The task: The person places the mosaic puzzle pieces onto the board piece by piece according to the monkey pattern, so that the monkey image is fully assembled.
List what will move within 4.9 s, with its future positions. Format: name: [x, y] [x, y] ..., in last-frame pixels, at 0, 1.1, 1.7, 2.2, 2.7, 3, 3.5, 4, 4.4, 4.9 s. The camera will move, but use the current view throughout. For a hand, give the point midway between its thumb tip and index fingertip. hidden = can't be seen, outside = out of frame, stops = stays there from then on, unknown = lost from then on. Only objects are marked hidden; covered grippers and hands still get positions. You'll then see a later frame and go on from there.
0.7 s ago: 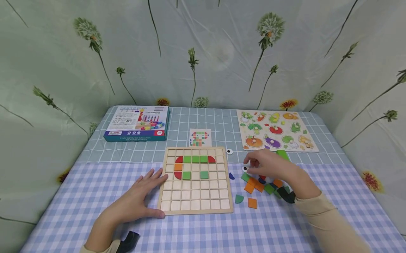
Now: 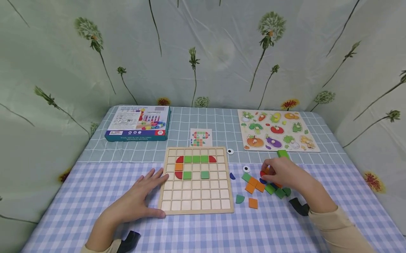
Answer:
red quarter-circle tile: [263, 174] [254, 170] [254, 168] [251, 166] [226, 169] [217, 173] [213, 174] stops
right hand: [261, 179] [252, 173] [252, 172] [248, 170] [224, 174] [216, 176] [211, 177] [211, 176] [218, 170] [245, 176]

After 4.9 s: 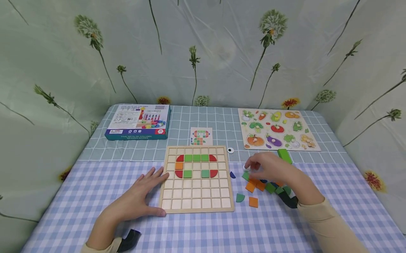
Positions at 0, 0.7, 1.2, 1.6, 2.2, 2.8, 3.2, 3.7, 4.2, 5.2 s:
orange square tile: [253, 202] [253, 202] [253, 201] [252, 199] [232, 173] [217, 165] [214, 165] stops
right hand: [246, 175] [252, 206] [252, 208] [251, 205] [232, 177] [215, 167] [212, 166] [212, 167] [211, 167] [244, 165]

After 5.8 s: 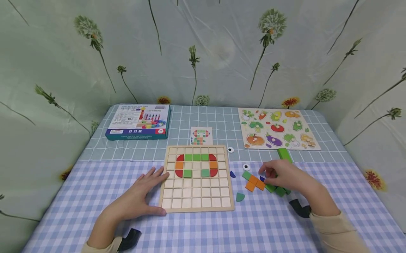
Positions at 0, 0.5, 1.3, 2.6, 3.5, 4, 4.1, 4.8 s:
blue semicircle tile: [263, 179] [261, 177] [256, 169] [252, 165] [224, 163] [221, 164] stops
right hand: [260, 182] [259, 182] [253, 171] [249, 169] [222, 167] [218, 167] stops

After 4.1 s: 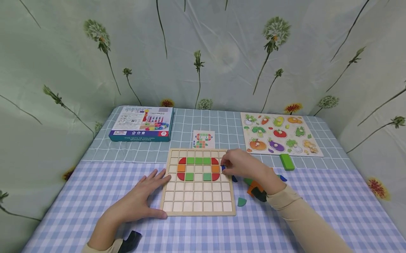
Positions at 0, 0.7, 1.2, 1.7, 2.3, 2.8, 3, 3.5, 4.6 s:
blue semicircle tile: [234, 179] [234, 179] [234, 179] [234, 178] [234, 176] [238, 174] [238, 174] [238, 174] [208, 166]
right hand: [221, 171] [220, 171] [231, 177] [232, 181] [232, 180] [236, 178] [237, 178] [236, 178] [207, 170]

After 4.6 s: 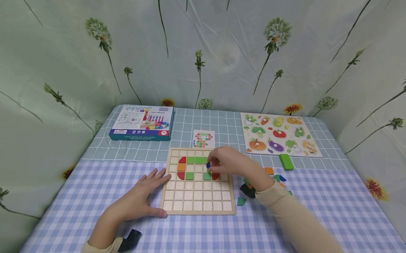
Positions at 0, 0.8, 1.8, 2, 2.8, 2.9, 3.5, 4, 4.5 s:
blue semicircle tile: [208, 165] [176, 165] stops
right hand: [207, 169] [174, 167] [173, 169] [174, 169] [225, 153] [227, 154] [230, 156] stops

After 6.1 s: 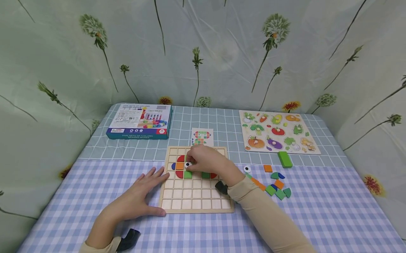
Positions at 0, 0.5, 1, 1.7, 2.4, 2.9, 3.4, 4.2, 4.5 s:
round eye tile: [247, 169] [247, 169] hidden hidden [247, 169] [246, 168] [244, 164] [213, 164] [208, 165]
right hand: [185, 168] [185, 168] [193, 164] [236, 164] [244, 172] [245, 172] [243, 168] [212, 167] [206, 168]

